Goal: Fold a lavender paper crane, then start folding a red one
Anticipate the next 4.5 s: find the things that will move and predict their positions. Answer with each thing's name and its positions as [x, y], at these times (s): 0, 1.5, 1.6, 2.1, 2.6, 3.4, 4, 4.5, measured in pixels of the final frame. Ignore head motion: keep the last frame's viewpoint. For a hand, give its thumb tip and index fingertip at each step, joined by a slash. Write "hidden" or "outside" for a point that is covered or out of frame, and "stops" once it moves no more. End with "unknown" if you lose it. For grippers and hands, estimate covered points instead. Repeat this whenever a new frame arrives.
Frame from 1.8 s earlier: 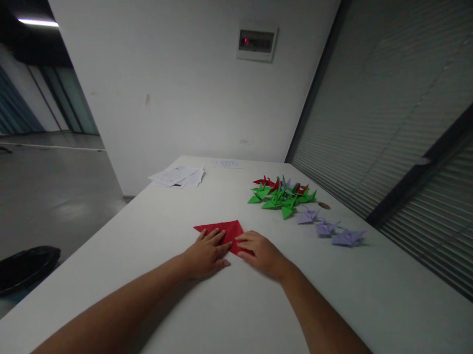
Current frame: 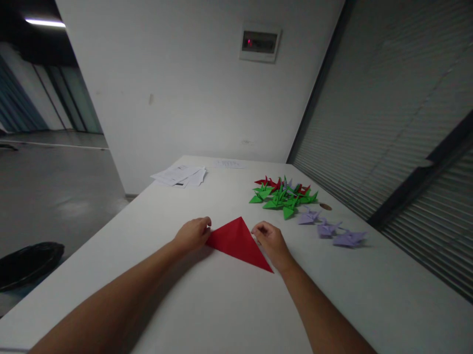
red origami paper sheet: [237, 242] [243, 236] [241, 234] [243, 238] [245, 242] [241, 240] [240, 222] [238, 216]
left hand: [207, 230]/[211, 228] [206, 226]/[208, 229] [205, 222]/[208, 225] [217, 241]/[219, 238] [217, 235]/[218, 232] [210, 231]/[213, 228] [206, 217]/[209, 215] [202, 213]/[204, 215]
right hand: [252, 230]/[251, 234] [234, 251]/[231, 240] [232, 258]/[228, 245] [231, 271]/[227, 256] [267, 227]/[266, 227] [268, 238]/[267, 236] [270, 223]/[269, 221] [271, 225]/[269, 226]

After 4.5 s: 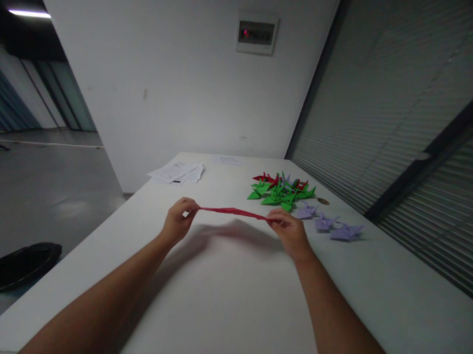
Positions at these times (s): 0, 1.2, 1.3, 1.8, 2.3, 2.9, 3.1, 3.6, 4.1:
red origami paper sheet: [234, 211] [232, 236] [232, 238] [231, 239] [232, 237] [229, 234] [229, 236] [230, 238] [229, 233]
left hand: [197, 209]/[200, 211] [213, 261]/[228, 240] [212, 264]/[227, 241] [209, 264]/[222, 238] [210, 255]/[220, 245] [198, 235]/[214, 229] [199, 242]/[215, 233] [200, 250]/[215, 239] [204, 241]/[212, 240]
right hand: [267, 220]/[266, 221] [254, 247]/[240, 241] [255, 246]/[240, 237] [253, 247]/[239, 238] [252, 250]/[238, 238] [258, 248]/[241, 243] [258, 248]/[244, 244] [258, 249]/[244, 244] [257, 246]/[248, 244]

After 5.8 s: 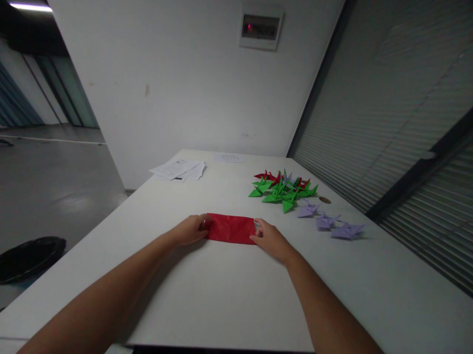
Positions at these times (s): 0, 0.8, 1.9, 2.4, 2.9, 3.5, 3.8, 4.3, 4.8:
left hand: [206, 232]/[212, 225] [225, 256]/[233, 237] [205, 235]/[216, 227] [208, 231]/[217, 232] [216, 239]/[222, 239] [214, 234]/[222, 233] [199, 216]/[206, 216] [201, 242]/[218, 233] [198, 234]/[216, 229]
right hand: [252, 237]/[251, 221] [239, 239]/[237, 224] [244, 243]/[248, 222] [248, 233]/[251, 217] [246, 229]/[246, 220] [235, 258]/[226, 235] [231, 266]/[222, 240] [236, 244]/[229, 228] [254, 239]/[241, 228]

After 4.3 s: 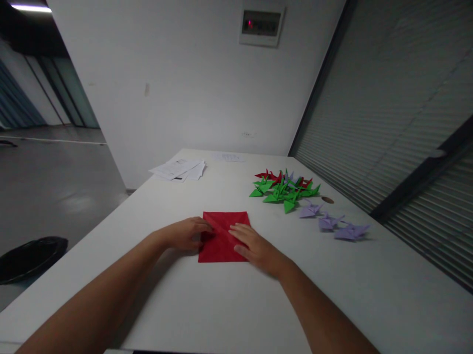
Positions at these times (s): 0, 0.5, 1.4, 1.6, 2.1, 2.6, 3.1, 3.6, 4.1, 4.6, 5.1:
red origami paper sheet: [224, 235] [227, 237] [227, 237] [226, 236] [226, 229] [229, 229] [228, 226] [228, 231] [228, 229] [225, 230] [224, 228]
left hand: [199, 245]/[216, 235] [196, 237]/[215, 231] [197, 237]/[213, 236] [196, 237]/[213, 234] [206, 239]/[216, 234] [206, 230]/[210, 227] [205, 228]/[205, 204] unknown
right hand: [235, 247]/[228, 230] [254, 242]/[241, 230] [253, 240]/[240, 234] [252, 241]/[240, 239] [254, 242]/[243, 239] [247, 237]/[245, 232] [248, 236]/[250, 221] [248, 240]/[246, 228] [240, 249]/[235, 245] [247, 243]/[243, 245] [250, 234]/[251, 221]

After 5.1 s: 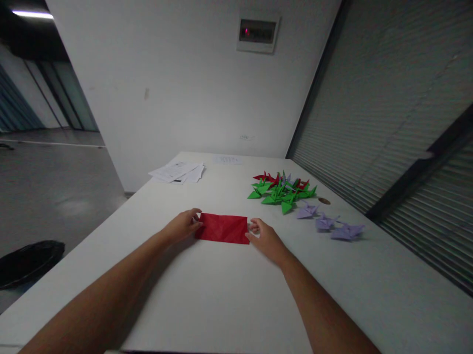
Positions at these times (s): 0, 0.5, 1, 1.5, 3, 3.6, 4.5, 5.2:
red origami paper sheet: [222, 228] [224, 230] [221, 236] [220, 244] [230, 242] [229, 243] [231, 243] [233, 231]
left hand: [202, 223]/[203, 215] [199, 225]/[203, 206] [197, 225]/[201, 206] [189, 222]/[199, 208] [206, 240]/[214, 236] [207, 253]/[215, 233] [207, 250]/[216, 228] [206, 234]/[207, 212]
right hand: [248, 234]/[249, 222] [246, 235]/[245, 221] [239, 255]/[236, 248] [235, 278]/[223, 264] [255, 232]/[253, 220] [251, 236]/[249, 226] [255, 230]/[252, 229] [260, 221]/[262, 220]

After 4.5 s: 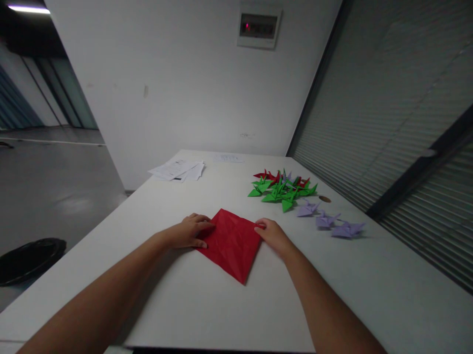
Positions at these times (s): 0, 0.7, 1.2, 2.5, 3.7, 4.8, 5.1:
red origami paper sheet: [231, 241] [233, 229] [231, 219] [229, 234] [230, 236] [224, 239] [222, 240]
left hand: [207, 248]/[216, 226] [206, 232]/[207, 210] [203, 218]/[203, 213] [206, 215]/[203, 219] [210, 226]/[205, 217] [221, 236]/[212, 215] [219, 233]/[210, 215]
right hand: [255, 228]/[253, 227] [261, 219]/[263, 218] [262, 217]/[264, 214] [253, 224]/[258, 224] [247, 230]/[256, 218] [241, 233]/[246, 222] [242, 230]/[246, 221]

